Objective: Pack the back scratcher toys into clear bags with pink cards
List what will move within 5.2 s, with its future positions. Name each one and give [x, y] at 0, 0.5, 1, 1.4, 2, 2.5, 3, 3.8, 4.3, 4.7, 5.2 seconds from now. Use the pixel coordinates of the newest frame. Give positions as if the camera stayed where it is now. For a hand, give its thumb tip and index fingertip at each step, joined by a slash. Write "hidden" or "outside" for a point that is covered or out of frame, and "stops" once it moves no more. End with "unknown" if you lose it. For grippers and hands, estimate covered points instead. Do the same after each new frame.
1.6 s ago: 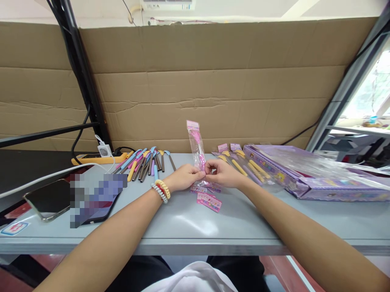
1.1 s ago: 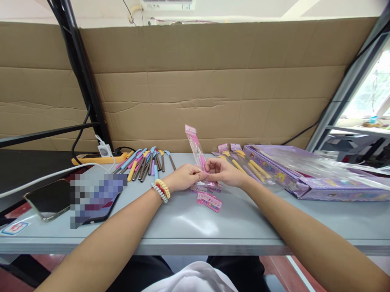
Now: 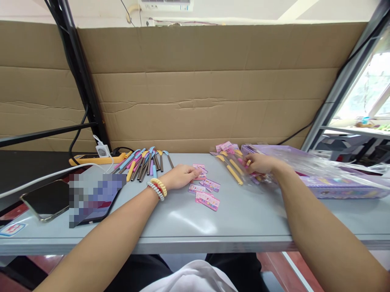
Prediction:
empty clear plastic bag: hidden hidden hidden hidden [269, 153] [275, 155] [251, 147] [196, 165] [199, 154] [192, 164] [188, 160]
left hand: [203, 170]/[193, 183] [203, 173]/[192, 183] [203, 176]/[191, 183] [201, 172]/[191, 181] [201, 173]/[190, 181] [202, 176]/[195, 182] [201, 175]/[194, 180] [195, 169]/[201, 164] [192, 158]/[197, 157] [185, 161]/[188, 162] [183, 152]/[179, 160]
right hand: [248, 174]/[244, 168] [246, 158]/[247, 158] [252, 154]/[256, 154] [253, 160]/[259, 162] [245, 156]/[245, 154] [254, 159]/[257, 158] [222, 151]/[222, 154] [196, 182]/[199, 189] [214, 158]/[206, 149] [208, 169]/[202, 150] [216, 156]/[215, 149]

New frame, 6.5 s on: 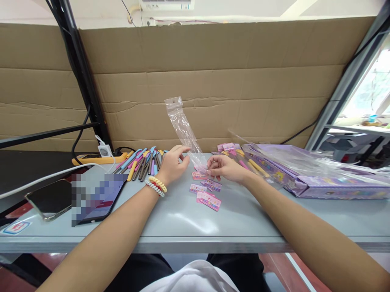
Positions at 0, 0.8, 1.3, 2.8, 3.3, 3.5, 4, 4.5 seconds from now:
empty clear plastic bag: [185, 134] [181, 137] [184, 130] [170, 130] [162, 124] [165, 131] [179, 148] [182, 154]
left hand: [187, 157]/[191, 150] [190, 154]/[175, 136] [194, 157]/[185, 141] [195, 159]/[190, 155] [186, 156]/[183, 153] [180, 154]/[179, 158] [180, 161]/[178, 169] [185, 167]/[179, 173]
right hand: [206, 175]/[209, 168] [206, 172]/[206, 160] [204, 175]/[210, 180] [210, 176]/[212, 176] stops

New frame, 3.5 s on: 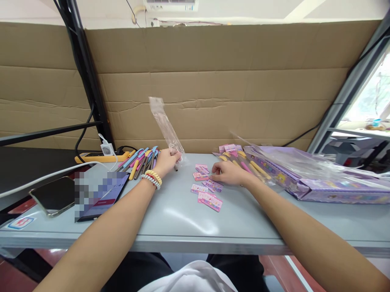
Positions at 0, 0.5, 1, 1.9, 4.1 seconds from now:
empty clear plastic bag: [167, 131] [180, 148] [183, 154] [189, 143] [157, 142]
left hand: [182, 154]/[180, 158] [182, 161]/[179, 169] [186, 167]/[180, 173] [187, 164]/[182, 171] [163, 145]/[164, 153]

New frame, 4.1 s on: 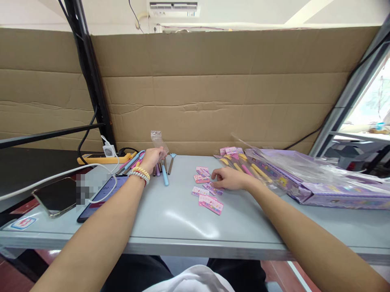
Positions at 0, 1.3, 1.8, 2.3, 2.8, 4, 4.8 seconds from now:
empty clear plastic bag: [159, 144] [164, 152] [146, 158] stops
yellow-claw metal back scratcher: [165, 157] [163, 155] hidden hidden hidden [189, 153] [232, 162]
light blue handle grip: [165, 175] [165, 175] [162, 182] stops
left hand: [164, 147]/[165, 155] [160, 154]/[158, 150] [166, 169]/[163, 169] [166, 171]/[164, 169] [170, 172]/[165, 170] [166, 150]/[168, 158] [182, 162]/[181, 168]
right hand: [212, 185]/[214, 183] [212, 186]/[213, 183] [212, 185]/[213, 183] [212, 185]/[213, 182] [211, 185]/[213, 183] [212, 179]/[214, 178] [223, 151]/[206, 161]

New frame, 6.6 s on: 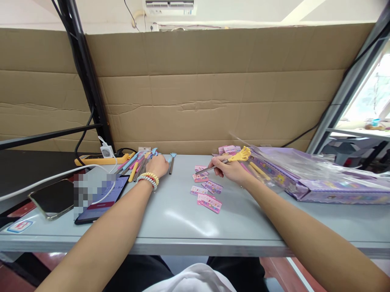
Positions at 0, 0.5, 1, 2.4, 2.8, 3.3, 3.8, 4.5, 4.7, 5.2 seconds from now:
yellow-claw metal back scratcher: [227, 161] [225, 162] [226, 161] [225, 158] [224, 157] [218, 153] [211, 157] [211, 160] stops
yellow handle grip: [133, 171] hidden hidden [184, 164] [183, 166] [179, 161] [176, 162] [178, 166] stops
left hand: [166, 163]/[165, 164] [146, 157]/[137, 158] unknown
right hand: [211, 158]/[210, 170] [210, 160]/[210, 171] [210, 160]/[211, 171] [219, 151]/[212, 157] [221, 148]/[213, 157] [253, 136]/[222, 149] [229, 142]/[223, 152] [220, 152]/[226, 161] [220, 153]/[225, 160] [221, 155]/[225, 160]

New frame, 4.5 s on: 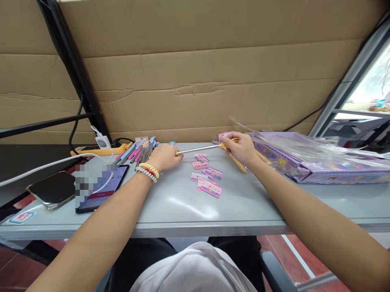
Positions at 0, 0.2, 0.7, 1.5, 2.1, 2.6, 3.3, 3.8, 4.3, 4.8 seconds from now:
yellow-claw metal back scratcher: [211, 147] [211, 148] [211, 148] [208, 150] [208, 150] [208, 150] [206, 152] stops
right hand: [220, 138]/[226, 147] [220, 139]/[226, 146] [221, 141]/[226, 146] [216, 150]/[221, 149] [215, 153]/[220, 150] [215, 152]/[220, 150] [214, 153]/[219, 152] [214, 153]/[218, 152] [213, 154]/[216, 153] [211, 154]/[215, 154]

